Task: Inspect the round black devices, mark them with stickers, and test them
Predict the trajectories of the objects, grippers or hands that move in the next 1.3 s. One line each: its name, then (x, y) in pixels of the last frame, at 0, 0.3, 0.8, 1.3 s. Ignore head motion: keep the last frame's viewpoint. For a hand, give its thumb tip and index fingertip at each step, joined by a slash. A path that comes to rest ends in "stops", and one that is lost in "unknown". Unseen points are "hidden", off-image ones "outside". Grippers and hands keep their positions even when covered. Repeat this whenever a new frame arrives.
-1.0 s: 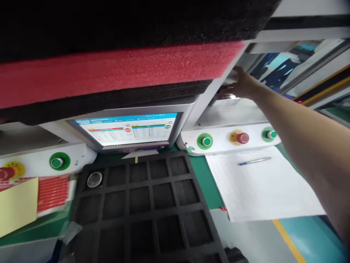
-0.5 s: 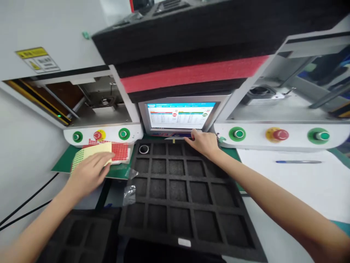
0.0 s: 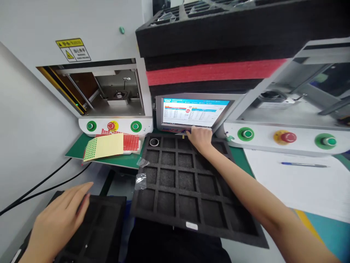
right hand: (186, 132)/(192, 133) (199, 166)/(200, 172) (196, 224)/(194, 231) (202, 237)/(214, 221)

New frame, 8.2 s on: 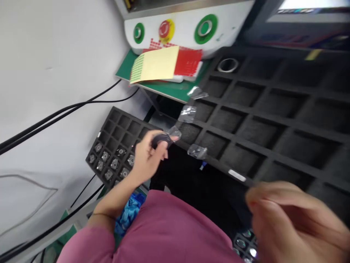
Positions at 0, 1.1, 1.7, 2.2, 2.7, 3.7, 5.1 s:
round black watch device: (161, 141) (274, 174) (277, 174) (281, 182) (295, 188) (296, 200) (297, 200)
small red sticker: hidden (273, 187) (270, 190) (269, 192) (281, 188) hidden hidden
small red sticker: hidden hidden hidden hidden (278, 161) (277, 180) (279, 165)
left hand: (165, 140)/(163, 137) (267, 195)/(301, 157) (271, 194)/(307, 157) (276, 199)/(332, 170) (295, 203)/(311, 201) (277, 196)/(282, 190) (270, 194)/(291, 192)

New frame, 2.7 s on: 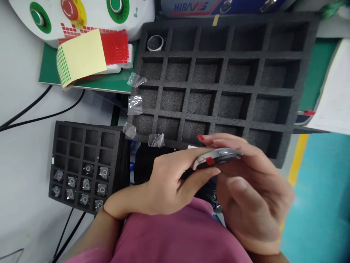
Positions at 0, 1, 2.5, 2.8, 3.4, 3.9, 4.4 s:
round black watch device: (218, 157) (221, 168) (221, 169) (226, 169) (204, 155) (211, 162) (221, 161)
small red sticker: (209, 161) hidden hidden hidden (222, 152) hidden hidden
small red sticker: (201, 137) (204, 155) (201, 141) (199, 147) (195, 134) (185, 142) hidden
left hand: (221, 171)/(231, 162) (209, 170)/(215, 160) (205, 169)/(220, 160) (206, 166)/(223, 162) (202, 164)/(205, 152) (200, 169)/(212, 149) (206, 170)/(216, 149)
right hand: (225, 173)/(221, 144) (210, 167)/(220, 167) (196, 171)/(216, 160) (207, 169)/(217, 167) (209, 154)/(203, 153) (213, 165)/(197, 157) (211, 165)/(199, 153)

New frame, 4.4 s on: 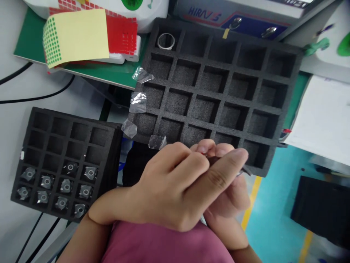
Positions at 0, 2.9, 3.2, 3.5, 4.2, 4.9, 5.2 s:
round black watch device: (241, 170) (202, 60) stops
round black watch device: (71, 168) (54, 168) (159, 150) (196, 149) (210, 152) (213, 155) (213, 155)
left hand: (228, 179)/(238, 157) (68, 164)/(66, 167) (169, 150)/(168, 146) (218, 151)/(214, 140) (224, 176)/(240, 126) (235, 189)/(254, 118) (236, 189)/(252, 118)
right hand: (229, 174)/(216, 161) (200, 155)/(219, 143) (207, 157)/(221, 151) (229, 164)/(243, 161) (231, 175)/(253, 176) (234, 169)/(247, 172) (233, 168)/(247, 172)

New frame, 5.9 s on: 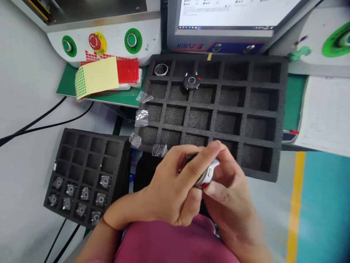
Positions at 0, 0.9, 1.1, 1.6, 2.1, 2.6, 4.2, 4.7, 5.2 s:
round black watch device: (206, 173) (208, 172) (206, 173) (207, 178) (203, 173) (197, 168) (198, 167) (194, 160) (192, 154)
small red sticker: (205, 186) (206, 172) (204, 173) (203, 175) (202, 176) hidden hidden hidden hidden
left hand: (204, 193)/(230, 141) (213, 182)/(220, 177) (207, 182)/(209, 184) (199, 182)/(212, 173) (198, 177)/(207, 168) (192, 172)/(199, 162) (188, 168)/(198, 160) unknown
right hand: (201, 185)/(210, 157) (205, 171)/(199, 168) (200, 172)/(197, 165) (199, 176)/(202, 182) (205, 175)/(200, 170) (194, 167)/(192, 168) (201, 170)/(204, 171) unknown

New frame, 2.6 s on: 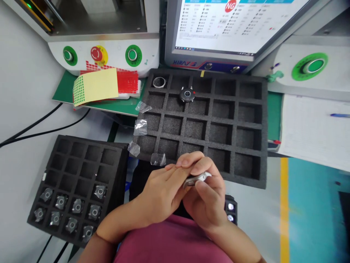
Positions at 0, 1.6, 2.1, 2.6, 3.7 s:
round black watch device: (197, 179) (197, 177) (194, 170) (191, 164) (215, 91)
left hand: (193, 183)/(199, 172) (188, 178)/(197, 171) unknown
right hand: (195, 178)/(194, 179) (200, 180)/(204, 181) unknown

